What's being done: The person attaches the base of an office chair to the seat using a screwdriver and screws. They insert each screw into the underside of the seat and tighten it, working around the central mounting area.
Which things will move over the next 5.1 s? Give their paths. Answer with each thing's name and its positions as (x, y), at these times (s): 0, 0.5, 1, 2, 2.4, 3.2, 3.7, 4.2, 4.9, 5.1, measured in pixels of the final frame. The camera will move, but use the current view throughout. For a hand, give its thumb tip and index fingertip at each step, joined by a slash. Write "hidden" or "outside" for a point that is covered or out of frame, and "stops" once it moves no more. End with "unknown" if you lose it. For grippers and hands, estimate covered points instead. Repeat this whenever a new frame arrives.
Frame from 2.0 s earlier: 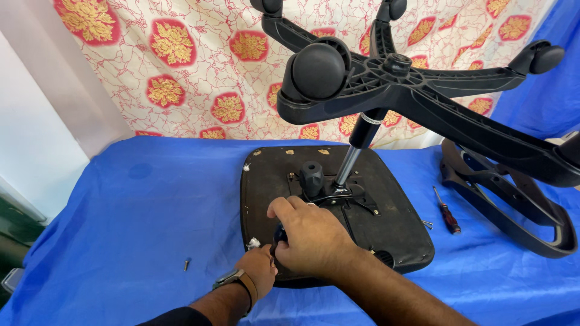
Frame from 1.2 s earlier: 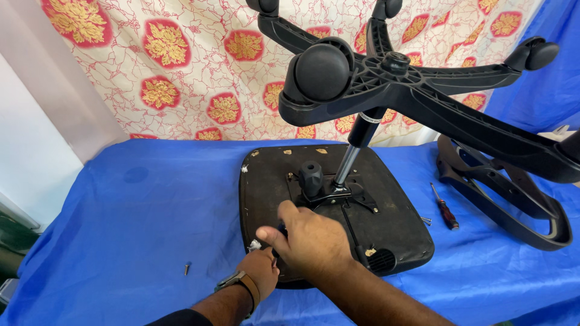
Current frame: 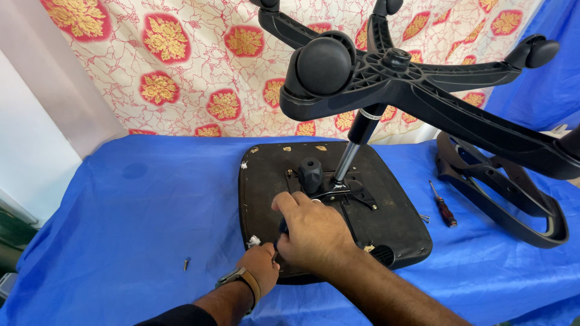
right hand: (281, 233)/(282, 209) (267, 228)/(298, 224) (272, 234)/(294, 224) (268, 230)/(283, 216) (266, 224)/(278, 211) (267, 228)/(289, 224) (268, 230)/(274, 215) (275, 235)/(275, 205) (270, 231)/(293, 225) (267, 223)/(274, 200)

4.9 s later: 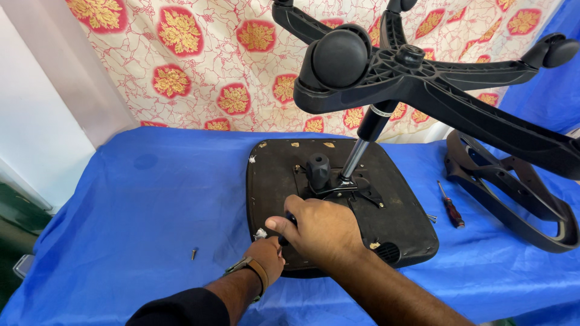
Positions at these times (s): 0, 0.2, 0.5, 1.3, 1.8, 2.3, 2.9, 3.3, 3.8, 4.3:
right hand: (276, 225)/(299, 220) (274, 217)/(281, 194) (276, 221)/(286, 207) (277, 227)/(288, 219) (292, 224)/(299, 213) (290, 226)/(296, 216) (283, 225)/(290, 214) (278, 222)/(290, 214) (276, 227)/(287, 212) (274, 228)/(280, 210)

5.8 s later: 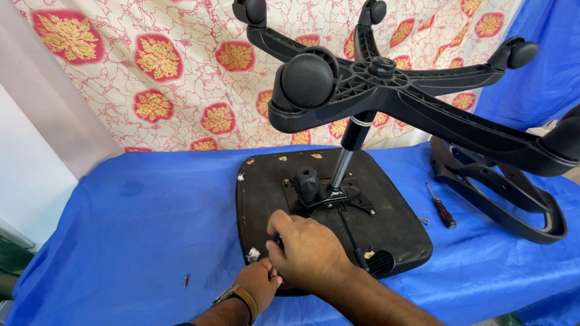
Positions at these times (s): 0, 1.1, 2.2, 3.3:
dark blue-handled screwdriver: (276, 243) (273, 241) (273, 246) (285, 253)
left hand: (279, 278)/(273, 277) (278, 280)/(270, 279) (280, 282)/(271, 281) (205, 280)/(200, 284)
right hand: (265, 245)/(276, 227) (266, 245)/(280, 230) (270, 252)/(272, 231) (291, 233)/(296, 231)

